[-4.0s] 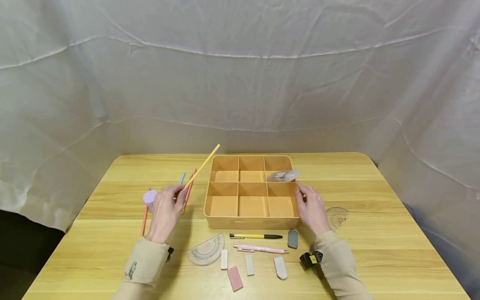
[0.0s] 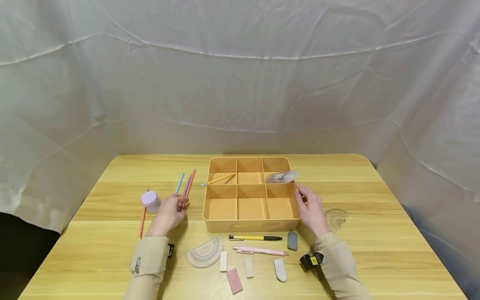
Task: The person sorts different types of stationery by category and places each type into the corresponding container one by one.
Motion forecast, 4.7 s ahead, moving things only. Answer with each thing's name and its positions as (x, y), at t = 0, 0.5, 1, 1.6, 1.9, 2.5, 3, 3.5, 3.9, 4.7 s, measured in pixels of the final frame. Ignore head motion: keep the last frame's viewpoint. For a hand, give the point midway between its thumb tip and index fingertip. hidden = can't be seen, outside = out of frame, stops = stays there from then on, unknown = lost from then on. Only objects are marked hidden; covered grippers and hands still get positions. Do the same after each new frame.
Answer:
red-orange pencil: (189, 189) (189, 191) (189, 190) (193, 198) (195, 200) (195, 199) (191, 188) (183, 173) (185, 161) (198, 172)
left hand: (187, 206) (186, 212) (187, 217) (185, 219) (187, 220) (189, 219) (187, 211) (184, 195) (179, 181) (186, 181)

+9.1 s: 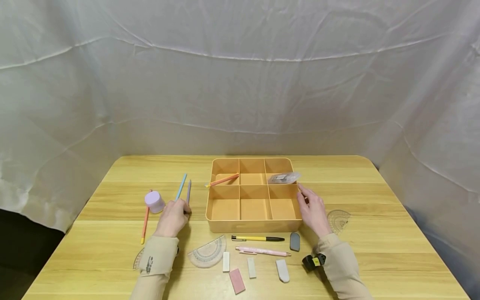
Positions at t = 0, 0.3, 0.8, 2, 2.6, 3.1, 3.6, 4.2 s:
purple pencil: (188, 197) (189, 200) (193, 201) (192, 199) (189, 184) (193, 178) (194, 173) (201, 175)
left hand: (190, 213) (189, 214) (189, 216) (190, 216) (187, 202) (184, 191) (182, 184) (189, 181)

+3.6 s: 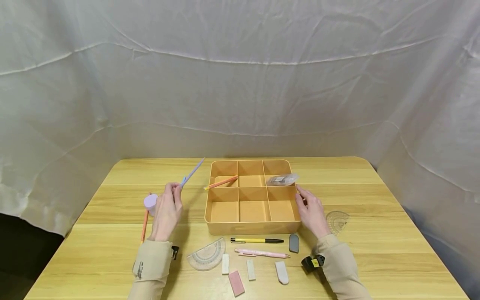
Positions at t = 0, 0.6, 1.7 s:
purple pencil: (191, 175) (196, 176) (217, 186)
left hand: (181, 187) (188, 184) (207, 192)

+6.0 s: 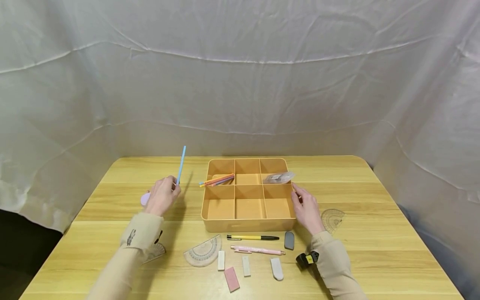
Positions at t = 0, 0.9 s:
light blue pencil: (180, 170) (199, 164)
left hand: (179, 185) (191, 170)

